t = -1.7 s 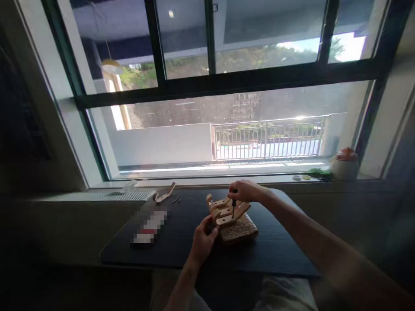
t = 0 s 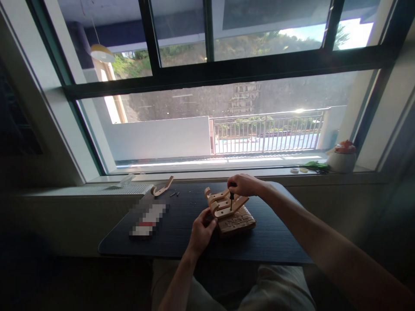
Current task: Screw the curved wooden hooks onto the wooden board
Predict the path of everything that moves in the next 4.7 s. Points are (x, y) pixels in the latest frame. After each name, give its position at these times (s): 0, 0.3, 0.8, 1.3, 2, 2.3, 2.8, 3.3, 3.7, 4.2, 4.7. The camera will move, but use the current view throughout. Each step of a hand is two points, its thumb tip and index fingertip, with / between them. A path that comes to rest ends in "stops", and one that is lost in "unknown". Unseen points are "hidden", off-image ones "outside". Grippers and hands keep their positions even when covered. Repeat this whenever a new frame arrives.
wooden board with curved hooks: (231, 213) (231, 213) (231, 214) (231, 213) (231, 214) (232, 213) (232, 214) (232, 214) (231, 226) (233, 238) (233, 239)
small black-handled screwdriver: (231, 195) (232, 195) (231, 195) (232, 195) (230, 195) (230, 195) (232, 193) (233, 193) (234, 202) (235, 218) (245, 221)
left hand: (216, 219)/(215, 208) (216, 219)/(215, 208) (216, 219)/(214, 208) (216, 218)/(214, 208) (217, 218)/(214, 208) (216, 219)/(213, 208) (216, 219)/(214, 207) (217, 217)/(215, 206) (214, 232)/(214, 218) (215, 243)/(211, 227) (215, 259)/(207, 250)
right hand: (231, 189)/(229, 189) (228, 188)/(231, 188) (229, 190)/(229, 190) (229, 189)/(229, 186) (229, 191)/(228, 186) (226, 191)/(230, 189) (228, 188)/(234, 188) (229, 191)/(235, 191) (230, 201)/(238, 202) (230, 213)/(235, 214) (242, 223)/(242, 221)

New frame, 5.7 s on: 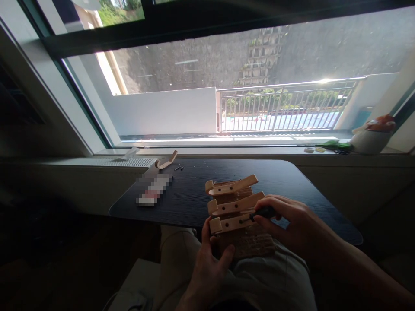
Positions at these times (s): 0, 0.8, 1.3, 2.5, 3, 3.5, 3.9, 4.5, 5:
small black-handled screwdriver: (258, 213) (244, 202) (246, 201) (243, 199) (245, 201) (245, 202) (243, 200) (243, 198) (244, 202)
left hand: (231, 244)/(210, 217) (214, 231)/(208, 217) (238, 218)/(233, 221) stops
right hand: (260, 218)/(257, 213) (243, 200)/(243, 200) (249, 202)/(244, 203) (245, 202)/(241, 196) (244, 197)/(247, 197) (250, 196)/(246, 199) (248, 202)/(240, 199) (246, 202)/(238, 196) (241, 199)/(245, 198)

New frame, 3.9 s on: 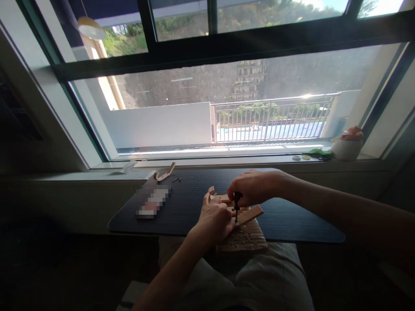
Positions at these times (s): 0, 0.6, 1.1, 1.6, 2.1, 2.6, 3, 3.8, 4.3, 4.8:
right hand: (241, 205)/(234, 204) (238, 205)/(233, 201) (235, 203)/(239, 203) (239, 207)/(238, 206) (242, 203)/(238, 206) (230, 201)/(233, 202) (241, 201)/(237, 205) (239, 200)/(237, 201) (241, 203)/(238, 198) (233, 200)/(238, 197)

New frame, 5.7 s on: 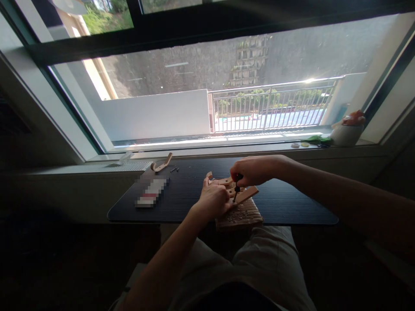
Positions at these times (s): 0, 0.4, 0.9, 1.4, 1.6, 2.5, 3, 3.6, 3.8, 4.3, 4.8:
wooden board with curved hooks: (235, 204) (235, 204) (235, 204) (235, 204) (235, 205) (233, 204) (229, 195) (216, 176) stops
small black-handled screwdriver: (237, 187) (234, 188) (234, 189) (235, 188) (236, 188) (240, 189) (239, 181) (230, 184) (230, 188) (230, 193) (238, 190)
left hand: (232, 204)/(225, 208) (232, 204)/(225, 207) (233, 205)/(226, 207) (228, 203)/(223, 208) (227, 204)/(222, 208) (219, 200)/(216, 205) (225, 186)/(223, 185) (215, 185)/(209, 178) (216, 188)/(213, 180) (217, 189)/(212, 180) (216, 194)/(211, 178)
right hand: (240, 186)/(237, 184) (230, 182)/(237, 182) (229, 182)/(233, 184) (235, 186)/(236, 187) (236, 187)/(234, 188) (243, 190)/(240, 190) (241, 182)/(238, 183) (231, 188)/(228, 187) (235, 192)/(229, 189) (234, 195)/(229, 192) (237, 191)/(233, 186)

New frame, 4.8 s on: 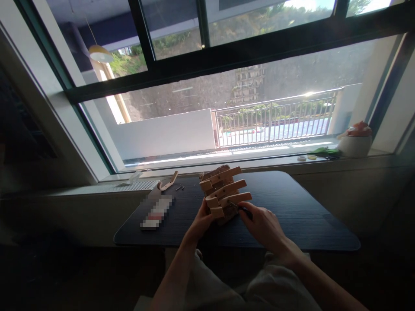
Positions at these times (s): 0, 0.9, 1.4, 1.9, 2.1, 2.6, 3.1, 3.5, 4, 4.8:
small black-handled screwdriver: (244, 209) (242, 210) (242, 209) (240, 204) (240, 206) (239, 204) (243, 205) (240, 206) (240, 204) (251, 205)
left hand: (222, 213)/(216, 196) (212, 204)/(218, 196) (213, 204)/(218, 196) (217, 207)/(216, 198) (219, 209)/(217, 198) (222, 210)/(219, 198) stops
right hand: (242, 210)/(239, 205) (243, 212)/(239, 204) (243, 211)/(238, 204) (244, 206)/(241, 205) (244, 208)/(239, 206) (245, 209)/(236, 205) (241, 207)/(237, 205) (241, 209)/(237, 209) (245, 208)/(236, 204) (254, 212)/(245, 200)

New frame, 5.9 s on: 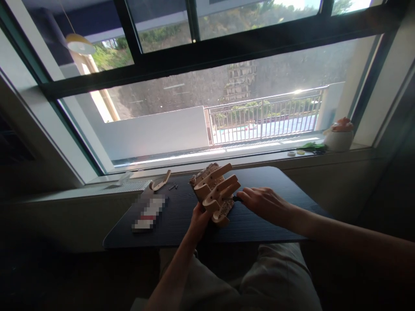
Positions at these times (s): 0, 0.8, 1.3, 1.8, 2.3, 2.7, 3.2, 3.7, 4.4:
right hand: (247, 199)/(242, 200) (250, 202)/(244, 205) (238, 200)/(239, 204) (244, 203)/(242, 206) (242, 209)/(233, 193) (241, 206)/(239, 205) (243, 204)/(237, 189) (242, 200)/(241, 204) (241, 198)/(241, 202)

